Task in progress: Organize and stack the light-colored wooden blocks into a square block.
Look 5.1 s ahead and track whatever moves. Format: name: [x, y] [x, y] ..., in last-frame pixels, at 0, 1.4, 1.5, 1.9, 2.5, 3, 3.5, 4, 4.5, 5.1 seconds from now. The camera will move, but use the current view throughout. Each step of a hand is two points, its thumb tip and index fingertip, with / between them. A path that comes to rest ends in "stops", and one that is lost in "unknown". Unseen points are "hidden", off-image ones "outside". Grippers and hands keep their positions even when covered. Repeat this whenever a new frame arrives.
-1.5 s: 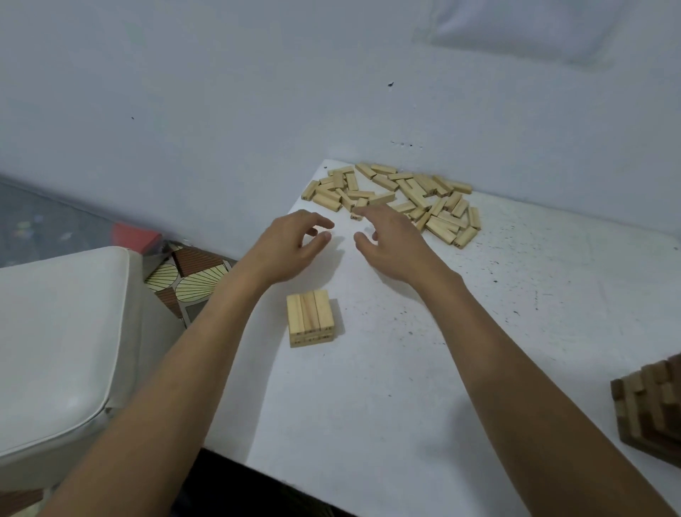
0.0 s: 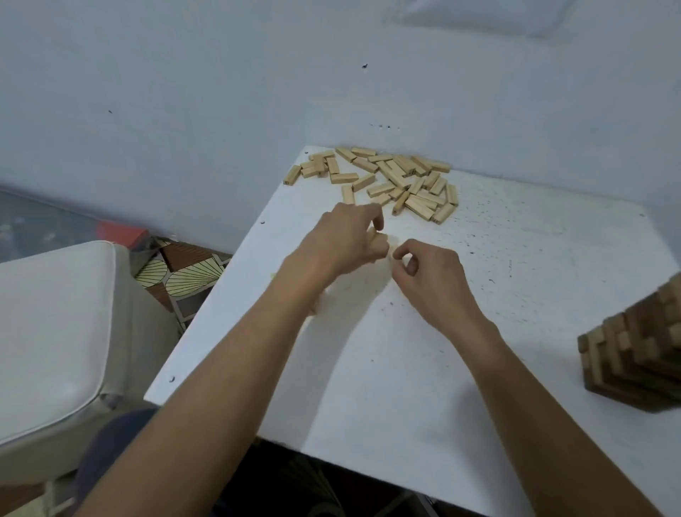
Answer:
set of three light wooden blocks: [383, 244] [405, 308] [404, 308] [407, 310] [406, 318] [406, 320] [308, 280] [293, 283] stops
left hand: [387, 241]/[381, 227] [404, 323]/[410, 276] [406, 326]/[412, 276] [435, 332]/[393, 268] [403, 335]/[401, 278] [407, 339]/[408, 282] [317, 307]/[300, 239] [290, 307]/[285, 248] [292, 251]/[285, 222] [286, 196]/[293, 173]
right hand: [398, 257]/[394, 253] [418, 325]/[412, 304] [417, 327]/[413, 306] [425, 314]/[413, 297] [415, 339]/[416, 321] [414, 342]/[415, 321] [317, 303]/[315, 278] [302, 300]/[297, 274] [328, 246]/[325, 228] [364, 199]/[346, 188]

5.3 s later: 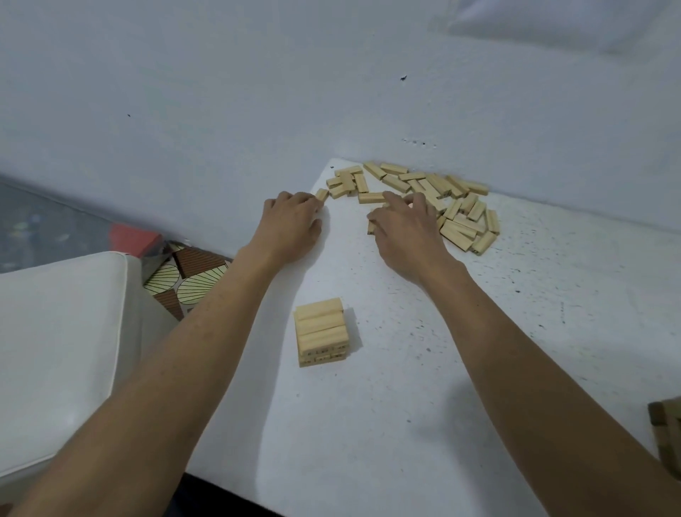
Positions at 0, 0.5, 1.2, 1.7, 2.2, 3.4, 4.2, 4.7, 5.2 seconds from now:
set of three light wooden blocks: hidden [370, 237] [425, 304] [447, 346] [449, 348] [456, 349] [450, 363] [453, 378] [436, 385]
left hand: [314, 217]/[317, 202] [318, 236]/[322, 237] [388, 300]/[402, 282] [449, 371]/[445, 343] [457, 376]/[451, 344] [481, 384]/[447, 322] [461, 403]/[451, 352] [460, 411]/[466, 349] [447, 430]/[452, 363]
right hand: [385, 223]/[374, 218] [373, 246]/[369, 246] [436, 326]/[429, 318] [466, 374]/[451, 361] [478, 377]/[470, 364] [485, 366]/[469, 335] [471, 392]/[468, 372] [466, 416]/[457, 376] [449, 430]/[446, 394]

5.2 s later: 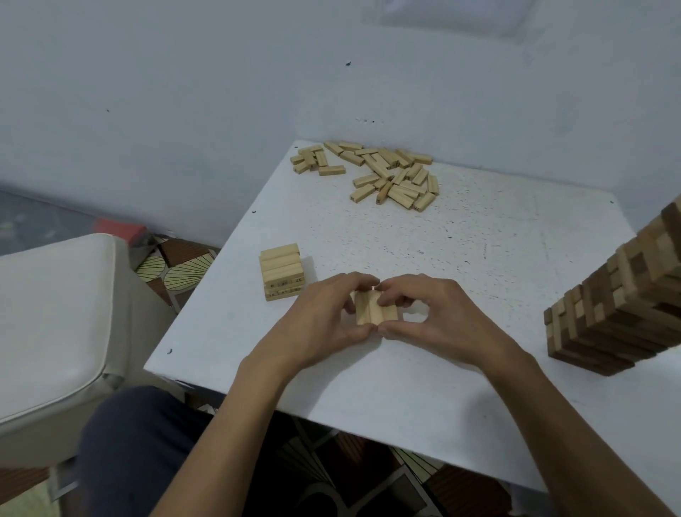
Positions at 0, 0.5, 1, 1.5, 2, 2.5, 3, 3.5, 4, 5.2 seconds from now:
set of three light wooden blocks: [376, 306] [279, 256] stops
set of three light wooden blocks: hidden hidden hidden hidden hidden [383, 194] [385, 208] [387, 213] [391, 216] [396, 290]
left hand: [377, 329]/[381, 281] [277, 274]/[276, 227] [273, 273]/[272, 227] [285, 241]/[284, 212] [366, 199]/[367, 185] [360, 211]/[366, 200] [372, 223]/[375, 213] [379, 220]/[379, 205] [391, 224]/[391, 199] [403, 310]/[394, 280]
right hand: [379, 329]/[378, 305] [282, 272]/[279, 250] [280, 272]/[276, 247] [293, 239]/[295, 226] [394, 204]/[380, 182] [393, 210]/[388, 202] [399, 211]/[395, 206] [396, 205]/[393, 205] [426, 217]/[415, 214] [414, 301]/[408, 297]

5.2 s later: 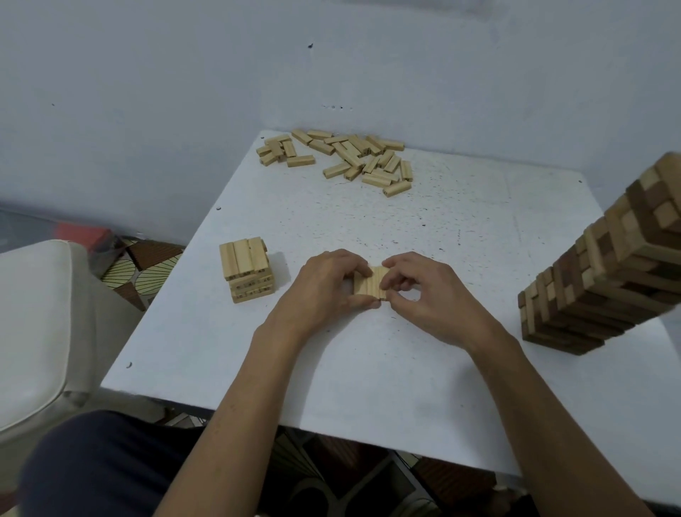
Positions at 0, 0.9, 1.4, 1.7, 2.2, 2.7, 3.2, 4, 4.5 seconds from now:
set of three light wooden blocks: [371, 284] [373, 284] [373, 286] [355, 278] [249, 250] [244, 252] stops
set of three light wooden blocks: hidden hidden hidden hidden hidden hidden hidden [387, 186] [391, 209]
left hand: [380, 303]/[369, 273] [364, 303]/[367, 261] [368, 307]/[368, 258] [354, 301]/[355, 243] [242, 275]/[232, 219] [238, 273]/[232, 223] [341, 218]/[345, 203] [381, 194]/[373, 179] [380, 212]/[382, 187]
right hand: [390, 293]/[384, 290] [384, 300]/[383, 276] [383, 304]/[380, 289] [366, 300]/[362, 277] [260, 268]/[254, 245] [254, 270]/[248, 244] [359, 208]/[353, 192] [387, 192]/[389, 179] [387, 212]/[386, 199]

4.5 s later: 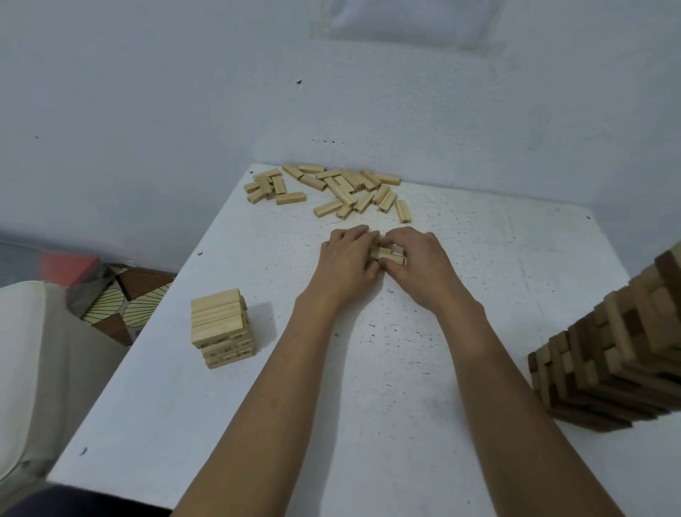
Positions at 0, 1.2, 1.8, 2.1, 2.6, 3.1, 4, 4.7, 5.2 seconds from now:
set of three light wooden blocks: [386, 254] [375, 346] [372, 358] [371, 359] [365, 366] [224, 316] [214, 310] stops
left hand: [374, 257]/[376, 229] [363, 367]/[363, 329] [369, 394]/[361, 326] [361, 380]/[374, 339] [360, 391]/[372, 337] [229, 349]/[217, 269] [214, 338]/[209, 278] [175, 322]/[184, 292] [175, 320]/[184, 292]
right hand: [382, 258]/[381, 243] [384, 367]/[379, 334] [389, 387]/[382, 348] [380, 387]/[372, 355] [372, 391]/[365, 363] [235, 340]/[214, 301] [220, 331]/[205, 288] [227, 311]/[235, 287] [223, 318]/[235, 292]

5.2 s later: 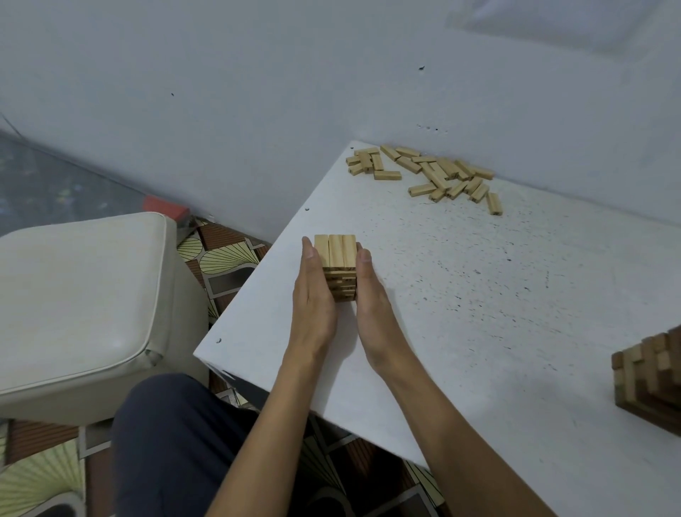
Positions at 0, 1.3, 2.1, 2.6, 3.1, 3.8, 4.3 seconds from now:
set of three light wooden blocks: hidden hidden hidden [470, 215] [465, 299] [479, 311] [474, 311]
left hand: [309, 250]/[308, 233] [310, 228]/[289, 204] [455, 199]/[458, 187] [447, 215]/[454, 198] [440, 289]/[474, 275] [466, 323]/[482, 285] [470, 326]/[473, 291]
right hand: [358, 252]/[346, 242] [414, 232]/[406, 224] [475, 197]/[479, 175] [467, 237]/[467, 221] [473, 319]/[467, 309] [484, 332]/[487, 311] [479, 331]/[476, 311]

